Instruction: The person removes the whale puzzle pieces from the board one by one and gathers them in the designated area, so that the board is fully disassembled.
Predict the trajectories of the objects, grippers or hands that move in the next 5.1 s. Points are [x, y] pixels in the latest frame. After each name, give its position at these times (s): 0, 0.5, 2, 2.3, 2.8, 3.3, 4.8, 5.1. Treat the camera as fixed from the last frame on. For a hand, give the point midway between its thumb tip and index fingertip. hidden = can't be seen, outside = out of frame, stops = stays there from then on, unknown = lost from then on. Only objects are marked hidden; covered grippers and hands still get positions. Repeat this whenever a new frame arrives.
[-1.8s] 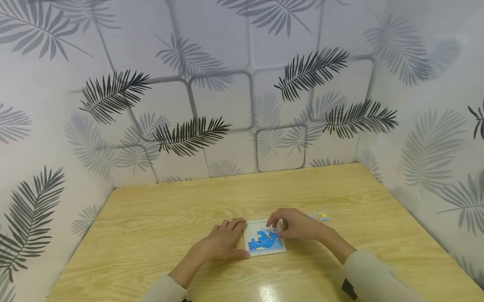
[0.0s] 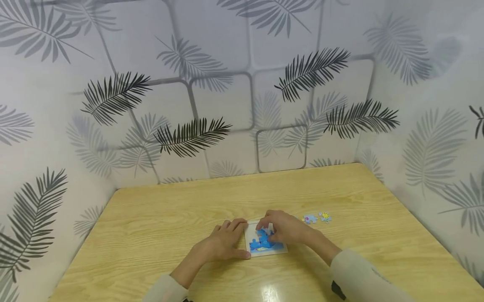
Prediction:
blue whale body puzzle piece: [262, 234] [270, 229] [307, 225] [312, 226] [315, 230] [317, 233] stops
right hand: [262, 228] [271, 222] [305, 217] [309, 218] [311, 223] stops

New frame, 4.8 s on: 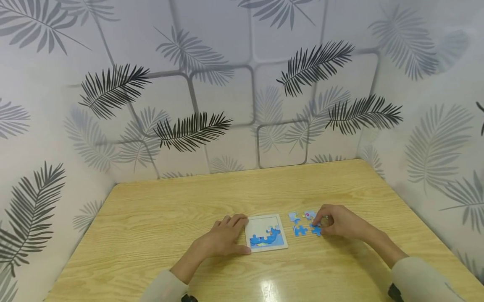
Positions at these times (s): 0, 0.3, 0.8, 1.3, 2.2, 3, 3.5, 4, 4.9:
blue and white edge puzzle piece: [275, 232] [275, 232] [275, 232] [274, 231] [275, 225] [291, 216] [305, 216] [317, 216] [330, 225]
right hand: [312, 223] [311, 222] [283, 219] [272, 225] [275, 220] [290, 212] [304, 213] [313, 212] [326, 218]

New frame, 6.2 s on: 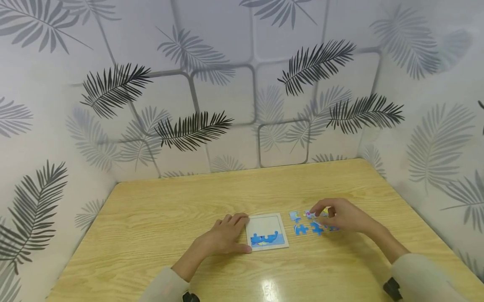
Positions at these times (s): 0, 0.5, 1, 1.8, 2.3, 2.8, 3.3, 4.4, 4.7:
blue whale corner puzzle piece: [255, 240] [255, 240] [255, 240] [256, 240] [256, 240] [257, 240] [258, 238] [279, 235] [289, 235]
right hand: [310, 213] [286, 217] [269, 226] [257, 233] [256, 235] [256, 236] [257, 234] [281, 229] [289, 229]

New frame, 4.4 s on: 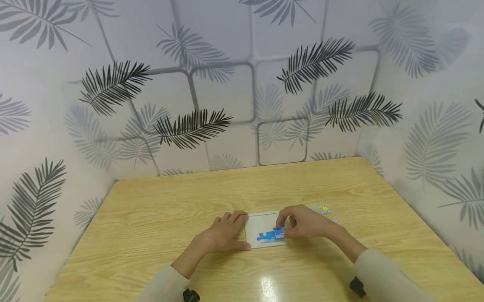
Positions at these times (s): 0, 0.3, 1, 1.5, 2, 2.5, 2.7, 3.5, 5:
blue whale corner puzzle piece: [278, 232] [288, 232] [303, 241] stops
blue whale belly puzzle piece: [265, 237] [265, 237] [265, 237] [265, 237] [265, 237] [265, 237] [265, 237] [267, 236] [318, 237]
right hand: [280, 226] [288, 227] [304, 235] [304, 235] [285, 225] [265, 231] [265, 231] [267, 229] [313, 230]

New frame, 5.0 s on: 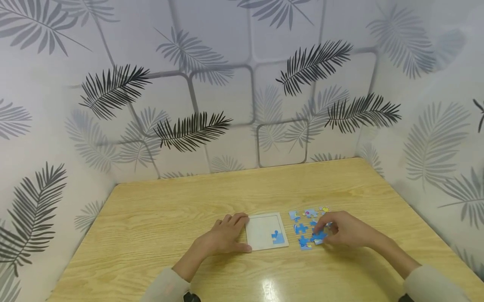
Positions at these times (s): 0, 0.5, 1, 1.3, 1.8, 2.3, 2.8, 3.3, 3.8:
light blue corner puzzle piece: [278, 237] [278, 237] [278, 237] [278, 237] [278, 237] [277, 238] [278, 235] [294, 224] [315, 226]
right hand: [314, 231] [317, 234] [317, 235] [302, 226] [279, 229] [275, 233] [275, 231] [290, 219] [311, 220]

